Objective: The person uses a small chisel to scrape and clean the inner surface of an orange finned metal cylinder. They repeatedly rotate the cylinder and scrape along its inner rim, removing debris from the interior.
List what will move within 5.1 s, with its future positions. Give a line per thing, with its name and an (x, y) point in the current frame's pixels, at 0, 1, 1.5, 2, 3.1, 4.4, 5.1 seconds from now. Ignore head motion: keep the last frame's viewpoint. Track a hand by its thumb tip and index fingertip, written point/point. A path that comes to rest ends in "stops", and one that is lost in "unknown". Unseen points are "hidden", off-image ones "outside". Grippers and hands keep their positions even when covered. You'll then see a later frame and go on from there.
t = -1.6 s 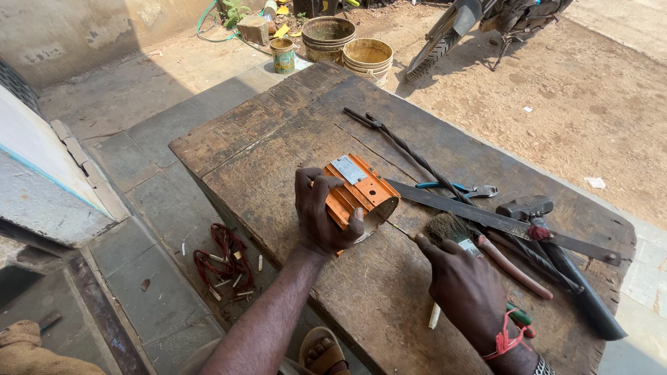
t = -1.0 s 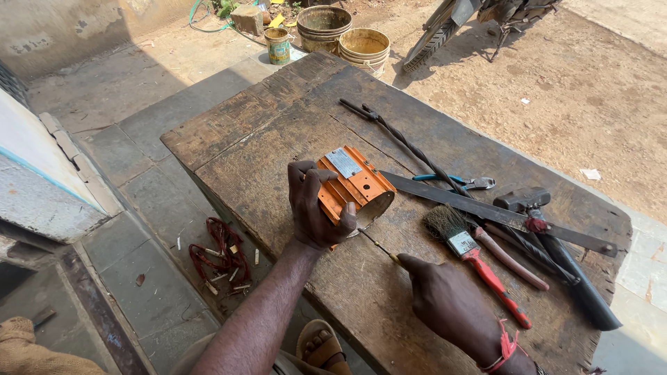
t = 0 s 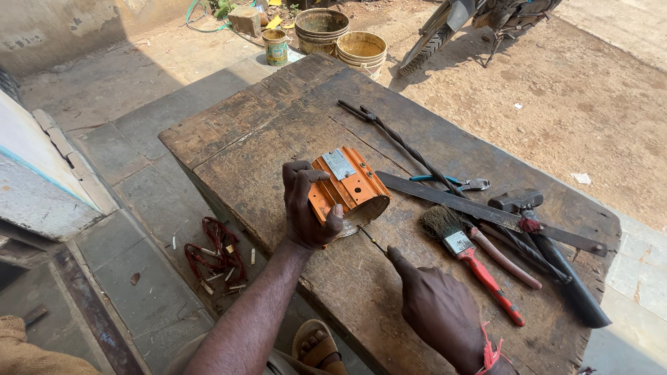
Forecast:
small thin chisel: (378, 246) (355, 254) (357, 253) (367, 247) (357, 244) (373, 234) (376, 239)
left hand: (338, 202)/(323, 177) (340, 200)/(323, 176) (337, 201)/(321, 175) (338, 202)/(321, 177) (339, 201)/(321, 176) (341, 199)/(324, 178) (375, 183)/(350, 162)
right hand: (414, 289)/(389, 248) (396, 286)/(374, 251) (395, 290)/(369, 256) (401, 298)/(381, 255) (397, 289)/(374, 244) (417, 276)/(391, 235) (427, 277)/(402, 237)

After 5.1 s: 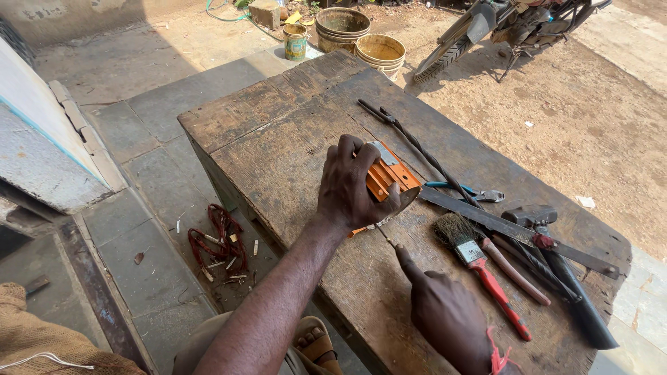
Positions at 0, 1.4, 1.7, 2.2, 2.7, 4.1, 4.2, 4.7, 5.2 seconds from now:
small thin chisel: (389, 240) (389, 222) (405, 217) (404, 222) (411, 218) (408, 232) (390, 247) (386, 236) (389, 236)
left hand: (398, 183)/(373, 160) (414, 209)/(398, 126) (381, 221)/(371, 125) (386, 223)/(394, 127) (408, 206)/(389, 129) (403, 202)/(390, 132) (404, 203)/(391, 132) (406, 201)/(389, 128) (385, 214)/(386, 155)
right hand: (439, 283)/(415, 241) (433, 264)/(408, 225) (434, 266)/(411, 228) (433, 281)/(405, 239) (441, 262)/(412, 228) (435, 274)/(412, 238) (435, 280)/(407, 238) (434, 271)/(405, 230) (422, 261)/(397, 236)

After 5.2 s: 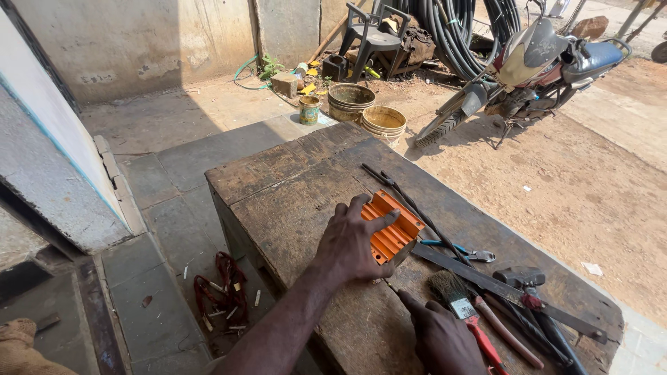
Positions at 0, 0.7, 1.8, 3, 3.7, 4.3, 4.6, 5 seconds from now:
orange finned metal cylinder: (386, 229) (376, 239) (376, 240) (380, 240) (389, 238) (389, 237) (390, 236) (401, 225)
small thin chisel: (393, 289) (376, 295) (372, 295) (415, 260) (407, 269) (427, 243) (409, 267) (410, 273)
left hand: (389, 267)/(390, 212) (400, 256)/(373, 220) (395, 257)/(374, 220) (411, 243)/(385, 218) (424, 228)/(399, 207) (429, 228)/(398, 201) (432, 227)/(400, 202) (406, 258)/(396, 193)
right hand: (425, 316)/(401, 289) (431, 322)/(396, 291) (427, 324)/(387, 289) (447, 311)/(422, 274) (445, 304)/(419, 275) (447, 278)/(422, 253) (445, 297)/(417, 271) (440, 305)/(414, 283)

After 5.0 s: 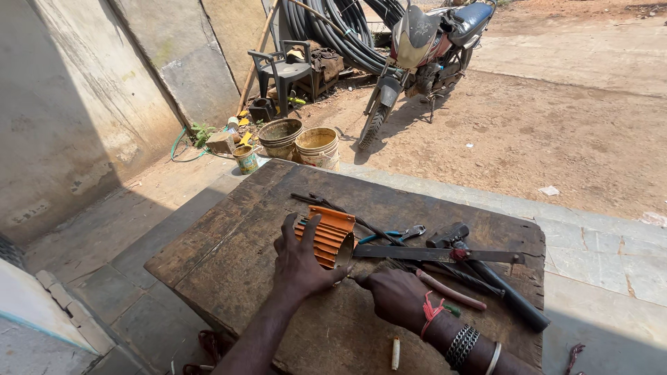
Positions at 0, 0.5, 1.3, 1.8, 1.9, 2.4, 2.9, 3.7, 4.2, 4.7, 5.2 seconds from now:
orange finned metal cylinder: (325, 237) (301, 253) (301, 249) (302, 249) (303, 248) (304, 250) (293, 264) (297, 276) (289, 284) (295, 287) (293, 293)
small thin chisel: (351, 276) (322, 302) (332, 251) (323, 270) (329, 252) (331, 281) (363, 252) (406, 234) (385, 273) (319, 310) (317, 322)
long flat metal blade: (439, 254) (439, 254) (439, 254) (439, 254) (439, 254) (439, 254) (421, 259) (401, 250) (407, 272) stops
left hand: (340, 265)/(311, 211) (310, 283)/(299, 237) (323, 235)/(307, 221) (324, 236)/(306, 222) (325, 234)/(306, 220) (324, 236)/(306, 221) (317, 283)/(283, 240) (307, 254)/(284, 245) (313, 256)/(292, 226) (322, 263)/(297, 241) (320, 274)/(300, 248)
right hand: (384, 294)/(359, 284) (372, 322)/(336, 298) (368, 276)/(340, 258) (359, 289)/(335, 264) (357, 281)/(336, 257) (369, 301)/(344, 279) (389, 266)/(374, 249) (405, 253)/(411, 248) (404, 288)/(398, 271) (366, 319)/(332, 298) (369, 329)/(333, 309)

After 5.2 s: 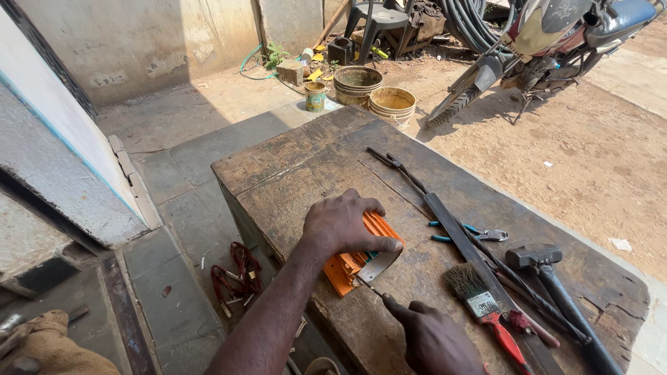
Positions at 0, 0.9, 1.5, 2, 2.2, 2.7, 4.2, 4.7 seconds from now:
small thin chisel: (373, 289) (389, 278) (375, 287) (392, 284) (382, 293) (383, 292) (394, 283) (396, 284)
right hand: (429, 316)/(393, 281) (432, 328)/(398, 292) (427, 326)/(395, 290) (435, 333)/(401, 293) (433, 336)/(403, 301) (429, 345)/(399, 303) (422, 338)/(394, 289) (422, 341)/(398, 296)

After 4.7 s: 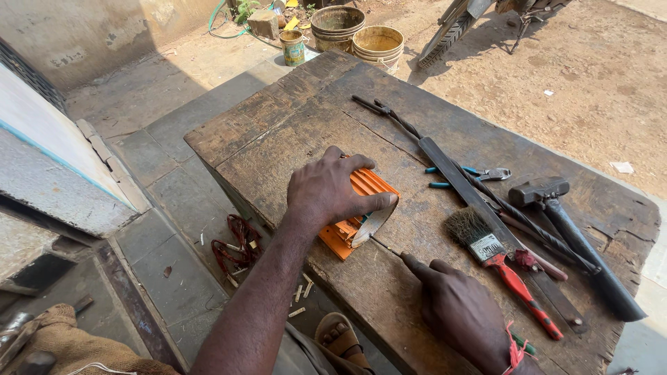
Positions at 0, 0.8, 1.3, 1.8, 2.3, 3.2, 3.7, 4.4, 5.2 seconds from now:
orange finned metal cylinder: (359, 210) (360, 212) (362, 196) (369, 180) (362, 190) (372, 186) (374, 182) (365, 172) (362, 181)
small thin chisel: (391, 249) (405, 230) (405, 217) (398, 231) (402, 216) (402, 214) (390, 221) (398, 219) (366, 237)
left hand: (396, 206)/(366, 166) (391, 216)/(368, 164) (382, 219)/(359, 155) (393, 212)/(354, 146) (391, 213)/(364, 150) (413, 171)/(378, 136) (412, 171)/(378, 138) (405, 212)/(375, 157) (380, 193)/(356, 166)
right hand: (422, 304)/(394, 261) (435, 273)/(418, 238) (433, 266)/(411, 234) (429, 257)/(406, 231) (427, 260)/(399, 232) (445, 251)/(411, 228) (438, 243)/(405, 220) (425, 243)/(405, 225) (411, 265)/(387, 229)

